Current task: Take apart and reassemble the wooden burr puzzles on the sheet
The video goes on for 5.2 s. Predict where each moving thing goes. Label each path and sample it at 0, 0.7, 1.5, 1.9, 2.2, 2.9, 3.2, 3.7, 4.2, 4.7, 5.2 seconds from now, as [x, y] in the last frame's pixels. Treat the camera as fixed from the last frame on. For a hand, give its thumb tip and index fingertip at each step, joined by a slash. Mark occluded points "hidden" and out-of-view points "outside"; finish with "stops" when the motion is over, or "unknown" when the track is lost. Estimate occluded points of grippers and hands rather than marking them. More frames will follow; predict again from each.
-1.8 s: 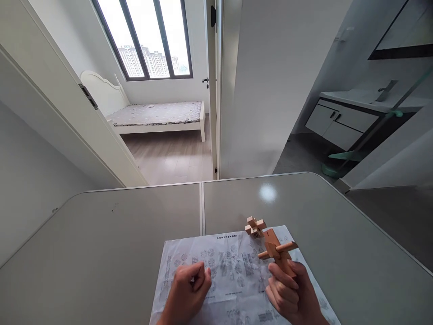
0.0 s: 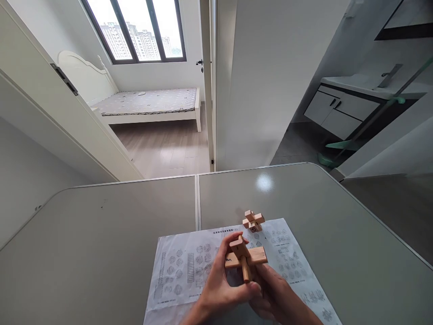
flat brown slotted wooden slat: [240, 251] [258, 237] [248, 242] [246, 250] [249, 251] [247, 253] [242, 246] [247, 241] [246, 240] [248, 245] [250, 244]
flat brown slotted wooden slat: [245, 267] [265, 254] [252, 257] [249, 265] [251, 266] [251, 267] [248, 255] [252, 253] [252, 255] [251, 257] [245, 237]
flat brown wooden slat with C-shaped notch: [248, 258] [261, 244] [248, 250] [250, 257] [251, 258] [255, 261] [250, 252] [249, 247] [246, 250] stops
left hand: [256, 289]/[243, 234] [231, 241]/[242, 237] [234, 245]/[238, 239] [235, 245]/[235, 241] [236, 246]/[236, 245] [238, 249]/[240, 252] [235, 244]/[237, 247] [239, 245]/[238, 248] [242, 249]/[243, 248] [243, 249]/[242, 251] [242, 246]/[244, 257]
right hand: [256, 258]/[248, 283] [265, 251]/[253, 265] [261, 255]/[255, 277] [265, 264]/[265, 288] [266, 265]/[260, 286] [268, 266]/[262, 286] [257, 258]/[249, 274] [249, 268]/[245, 256] [250, 270]/[245, 262] [245, 271]/[243, 257] [246, 262]/[251, 274]

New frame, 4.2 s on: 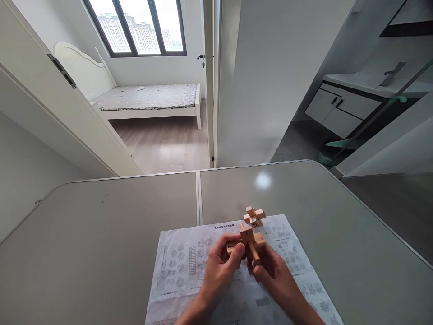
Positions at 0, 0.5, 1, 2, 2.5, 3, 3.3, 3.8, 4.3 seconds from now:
flat brown slotted wooden slat: [247, 235] [248, 239] [251, 238] [244, 256] [237, 282] [273, 249] [270, 244] [268, 248] [266, 250]
flat brown slotted wooden slat: [252, 249] [252, 251] [245, 232] [246, 237] [240, 238] [241, 239] [256, 261] [248, 265] [256, 266]
flat brown wooden slat with C-shaped notch: [247, 244] [246, 246] [247, 244] [250, 242] [243, 236] [244, 237] [253, 259] [250, 264] [250, 262]
left hand: [243, 243]/[243, 242] [244, 243]/[243, 245] [244, 240]/[245, 251] [238, 236]/[241, 240] [231, 234]/[234, 234] [231, 235]/[235, 238] [245, 246]/[245, 240] [237, 240]/[238, 240] [237, 240]/[239, 243]
right hand: [251, 263]/[246, 256] [246, 264]/[244, 251] [247, 256]/[251, 267] [243, 270]/[252, 278] [237, 287]/[244, 288] [258, 252]/[263, 263] [266, 240]/[247, 240] [267, 242]/[242, 245] [267, 255]/[244, 250]

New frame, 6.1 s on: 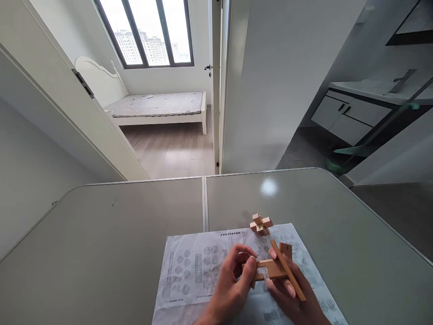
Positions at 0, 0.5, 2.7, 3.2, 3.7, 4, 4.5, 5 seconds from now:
flat brown slotted wooden slat: hidden [298, 251] [238, 235] [205, 239] [177, 243] hidden hidden hidden
flat brown slotted wooden slat: hidden [300, 263] [241, 244] [208, 247] [179, 249] [177, 249] [174, 248] [170, 248]
flat brown wooden slat with C-shaped notch: [267, 269] [256, 259] [248, 248] [174, 239] [185, 257] stops
left hand: [255, 256]/[255, 262] [244, 248]/[245, 254] [249, 252]/[250, 249] [169, 251]/[169, 230] [176, 257]/[172, 231] [181, 241]/[177, 218] [176, 229]/[174, 215] [176, 229]/[175, 214]

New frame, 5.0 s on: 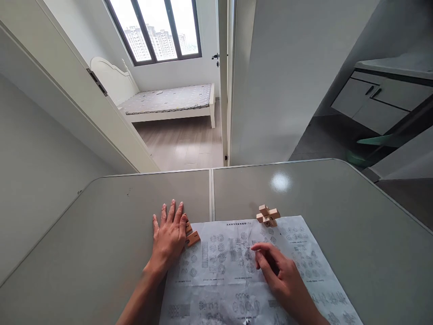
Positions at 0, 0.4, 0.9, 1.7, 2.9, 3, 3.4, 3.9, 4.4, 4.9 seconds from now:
pale notched wooden block: [268, 215] [268, 215] [250, 228] [237, 240] [239, 237] [239, 236] [230, 228] [231, 234] [228, 229] [236, 236]
left hand: [183, 216]/[183, 203] [182, 216]/[182, 204] [215, 240]/[218, 221] [238, 257]/[244, 225] [247, 259]/[240, 221] [247, 257]/[238, 221] [237, 238]/[230, 214] [239, 247]/[233, 219] [224, 236]/[231, 215] [239, 248]/[236, 220]
right hand: [257, 253]/[250, 254] [268, 223]/[259, 230] [254, 236]/[253, 255] [235, 248]/[241, 268] [237, 240]/[231, 240] [235, 239]/[230, 236] [237, 235]/[234, 226] [241, 235]/[234, 233] [232, 242]/[232, 237] [235, 239]/[236, 248]

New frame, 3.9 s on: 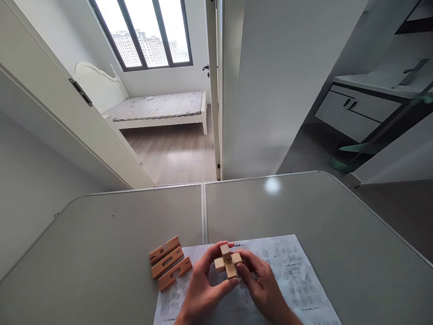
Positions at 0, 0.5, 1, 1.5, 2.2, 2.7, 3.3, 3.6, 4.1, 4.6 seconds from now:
pale notched wooden block: [228, 262] [224, 256] [233, 264] [233, 271] [234, 280] [230, 261] [235, 264] [234, 260] [222, 274] hidden
pale notched wooden block: hidden hidden hidden hidden [239, 270] [234, 255] [239, 257] [217, 243] [222, 247] [236, 256]
pale notched wooden block: hidden hidden hidden hidden [226, 264] [221, 252] [224, 255] [211, 246] [215, 248] [223, 252]
left hand: [237, 279]/[229, 244] [221, 270]/[227, 241] [236, 283]/[232, 246] [215, 260]/[230, 250] [226, 268]/[229, 272] [223, 256]/[226, 256] [226, 259]/[227, 257] [208, 245]/[212, 243] [211, 245]/[214, 242] [226, 257]/[225, 254]
right hand: [238, 264]/[231, 260] [229, 272]/[229, 263] [232, 269]/[233, 278] [232, 278]/[236, 292] [235, 285]/[237, 304] [231, 294]/[226, 256] [229, 280]/[231, 251] [228, 276]/[232, 250] [224, 289]/[223, 258] [233, 267]/[227, 262]

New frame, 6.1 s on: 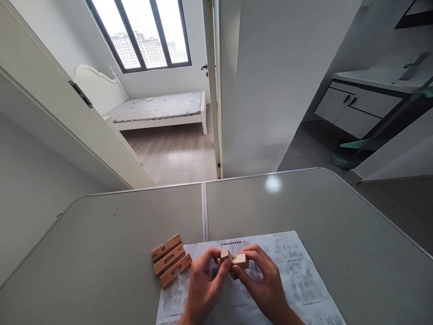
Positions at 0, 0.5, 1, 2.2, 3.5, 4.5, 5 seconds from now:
pale notched wooden block: hidden hidden hidden [230, 276] [230, 276] [231, 284] [211, 303]
pale notched wooden block: [239, 262] [240, 266] [239, 271] [239, 265] [241, 263] hidden hidden
pale notched wooden block: [226, 255] [226, 257] [227, 259] [204, 245] hidden hidden hidden
left hand: [231, 258]/[229, 265] [232, 258]/[230, 268] [232, 259]/[231, 267] [201, 243]/[205, 242] [224, 256]/[235, 249] [250, 302]/[246, 257] [210, 302]/[223, 280]
right hand: [235, 265]/[238, 266] [235, 268]/[238, 270] [234, 271]/[238, 274] [240, 262]/[242, 272] [235, 259]/[238, 255] [247, 252]/[243, 258] [243, 253]/[240, 262]

